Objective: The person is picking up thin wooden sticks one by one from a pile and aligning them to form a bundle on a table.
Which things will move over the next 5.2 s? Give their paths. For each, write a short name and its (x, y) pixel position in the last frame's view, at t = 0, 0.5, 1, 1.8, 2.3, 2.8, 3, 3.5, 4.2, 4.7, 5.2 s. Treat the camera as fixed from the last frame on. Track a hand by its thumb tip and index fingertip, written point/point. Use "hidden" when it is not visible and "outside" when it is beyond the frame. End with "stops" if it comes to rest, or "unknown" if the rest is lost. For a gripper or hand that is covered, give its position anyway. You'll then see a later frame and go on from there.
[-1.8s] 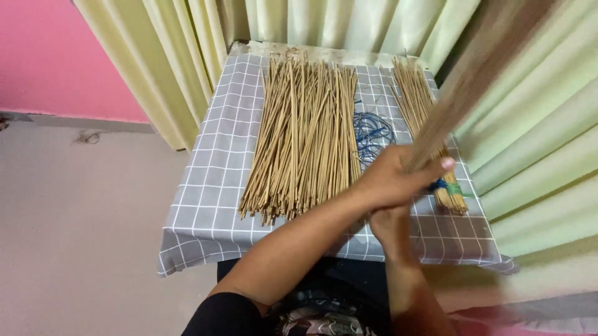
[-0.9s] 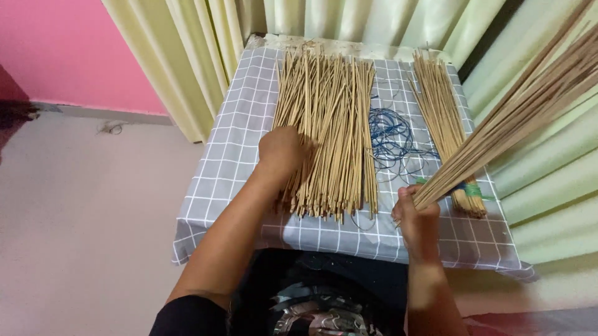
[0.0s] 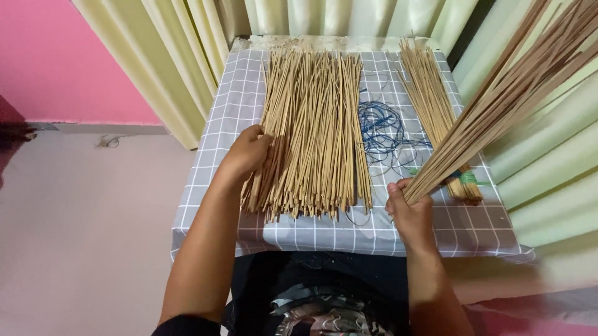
bundle of thin wooden sticks: (491, 112) (512, 128) (476, 125) (481, 145) (446, 101) (458, 104) (466, 117) (464, 120) (464, 160) (504, 172) (485, 105)
few thin wooden sticks: (266, 131) (237, 77) (137, 96) (266, 97) (339, 102) (374, 89) (381, 97) (380, 108) hidden hidden hidden
few thin wooden sticks: hidden hidden hidden hidden hidden hidden hidden hidden hidden (234, 159) (252, 146)
left hand: (270, 141)/(273, 141) (237, 143)/(254, 137) (208, 170)/(216, 162) (272, 182)/(270, 172) (322, 193)/(333, 206) (318, 206)/(327, 218) (319, 204)/(331, 211) (324, 216)/(334, 215) (346, 236)/(340, 235) (310, 235)/(309, 233) (254, 163)/(245, 168)
right hand: (394, 183)/(394, 189) (412, 176)/(407, 187) (393, 196)/(389, 204) (376, 189)/(367, 196) (334, 185)/(328, 184) (336, 187)/(341, 176) (338, 183)/(338, 180) (341, 188)/(341, 167) (358, 203)/(349, 202) (445, 180)/(448, 201) (400, 182)/(398, 199)

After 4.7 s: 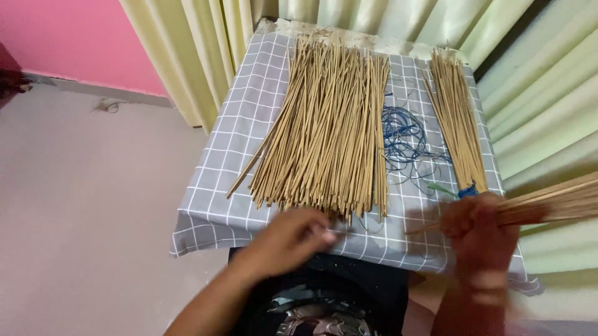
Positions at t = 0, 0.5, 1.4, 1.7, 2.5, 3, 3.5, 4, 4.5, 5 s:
bundle of thin wooden sticks: (542, 205) (523, 132) (532, 149) (535, 151) (535, 148) (535, 140) (524, 147) (517, 155) (511, 140) (527, 176)
few thin wooden sticks: (262, 149) (274, 137) (281, 120) (282, 113) (240, 71) (328, 103) (437, 117) (445, 118) (424, 125) (455, 154)
left hand: (331, 239)/(328, 236) (273, 154)/(262, 158) (267, 157)/(264, 158) (262, 154)/(264, 156) (244, 160)/(251, 155) (305, 181)/(317, 174) (331, 202)/(342, 192) (351, 222)/(353, 219) (352, 226)/(353, 221) (373, 255)/(369, 218)
right hand: (475, 203)/(476, 225) (419, 196)/(415, 213) (423, 202)/(420, 211) (425, 202)/(422, 210) (427, 201)/(417, 219) (403, 188)/(394, 178) (380, 187)/(372, 189) (375, 189)/(375, 193) (381, 187)/(371, 190) (382, 204)/(382, 205)

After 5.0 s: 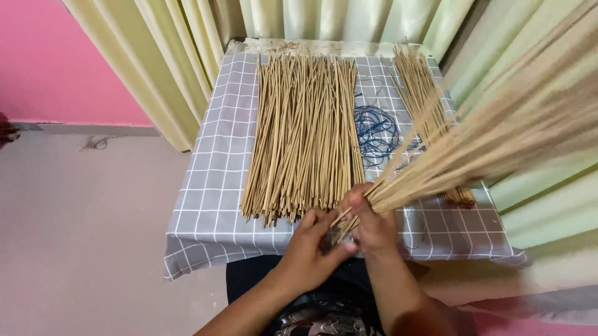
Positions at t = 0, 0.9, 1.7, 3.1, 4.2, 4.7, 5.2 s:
bundle of thin wooden sticks: (477, 149) (494, 155) (495, 162) (480, 149) (485, 145) (497, 158) (500, 170)
pair of thin wooden sticks: hidden (255, 145) (247, 133) (361, 108) hidden hidden hidden
left hand: (352, 248)/(345, 213) (253, 170)/(252, 170) (242, 161)/(239, 162) (315, 203)/(318, 199) (358, 254)/(357, 236) (240, 170)/(239, 166) (251, 171)/(247, 170)
right hand: (353, 198)/(355, 199) (402, 196)/(402, 212) (407, 192)/(405, 209) (359, 184)/(355, 180) (408, 200)/(393, 213) (405, 192)/(403, 206) (411, 192)/(409, 209)

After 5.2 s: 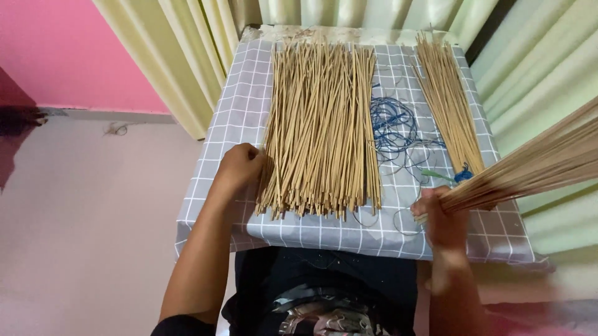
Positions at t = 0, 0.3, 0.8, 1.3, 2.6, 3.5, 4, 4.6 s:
bundle of thin wooden sticks: (528, 168) (527, 163) (537, 168) (509, 130) (562, 157) (178, 117) (167, 157) (169, 149)
thin wooden stick: (265, 135) (257, 120) (287, 104) (428, 101) hidden hidden hidden hidden
left hand: (261, 158)/(258, 157) (249, 152)/(246, 149) (278, 159)/(281, 154) (350, 207)/(357, 193) (362, 235)/(361, 204) (320, 139)/(309, 156) (259, 160)/(269, 180) (300, 198)/(286, 216)
right hand: (427, 188)/(423, 205) (429, 187)/(425, 204) (447, 178)/(434, 176) (365, 181)/(360, 173) (466, 170)/(477, 190) (341, 185)/(339, 181) (311, 204)/(308, 185) (302, 232)/(313, 242)

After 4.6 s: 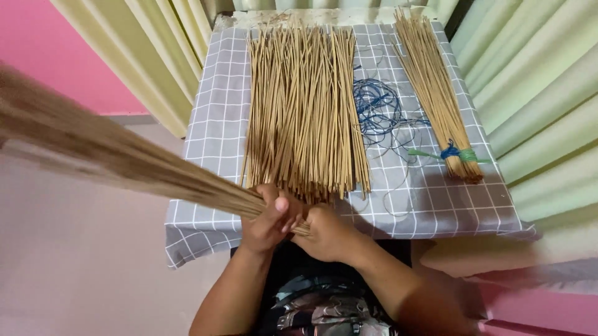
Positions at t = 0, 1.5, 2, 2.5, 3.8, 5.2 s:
bundle of thin wooden sticks: (140, 163) (451, 84) (450, 79) (351, 94) (444, 87) (181, 133)
pair of thin wooden sticks: hidden (250, 125) (229, 67) (313, 115) hidden hidden
left hand: (284, 198)/(271, 218) (244, 158)/(245, 156) (222, 151)/(227, 148) (316, 183)/(315, 172) (338, 211)/(342, 181) (331, 219)/(307, 185)
right hand: (290, 232)/(303, 240) (402, 173)/(398, 193) (396, 179)/(393, 197) (320, 212)/(313, 203) (356, 210)/(362, 214) (344, 187)/(341, 178)

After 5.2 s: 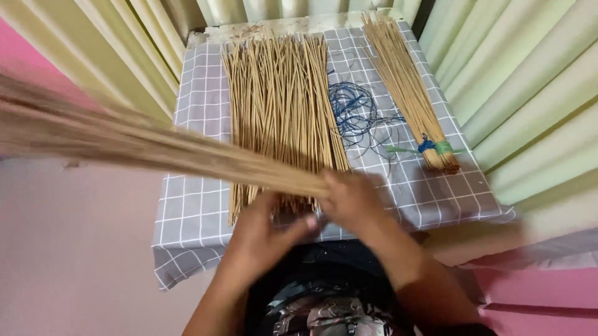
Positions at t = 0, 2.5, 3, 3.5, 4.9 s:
bundle of thin wooden sticks: (159, 149) (112, 191) (151, 138) (120, 116) (58, 89)
blue string: (353, 110) hidden (330, 35) (321, 118) (248, 88)
left hand: (313, 224)/(289, 192) (212, 146)/(198, 154) (264, 97)/(253, 57) (236, 43)/(221, 47) outside

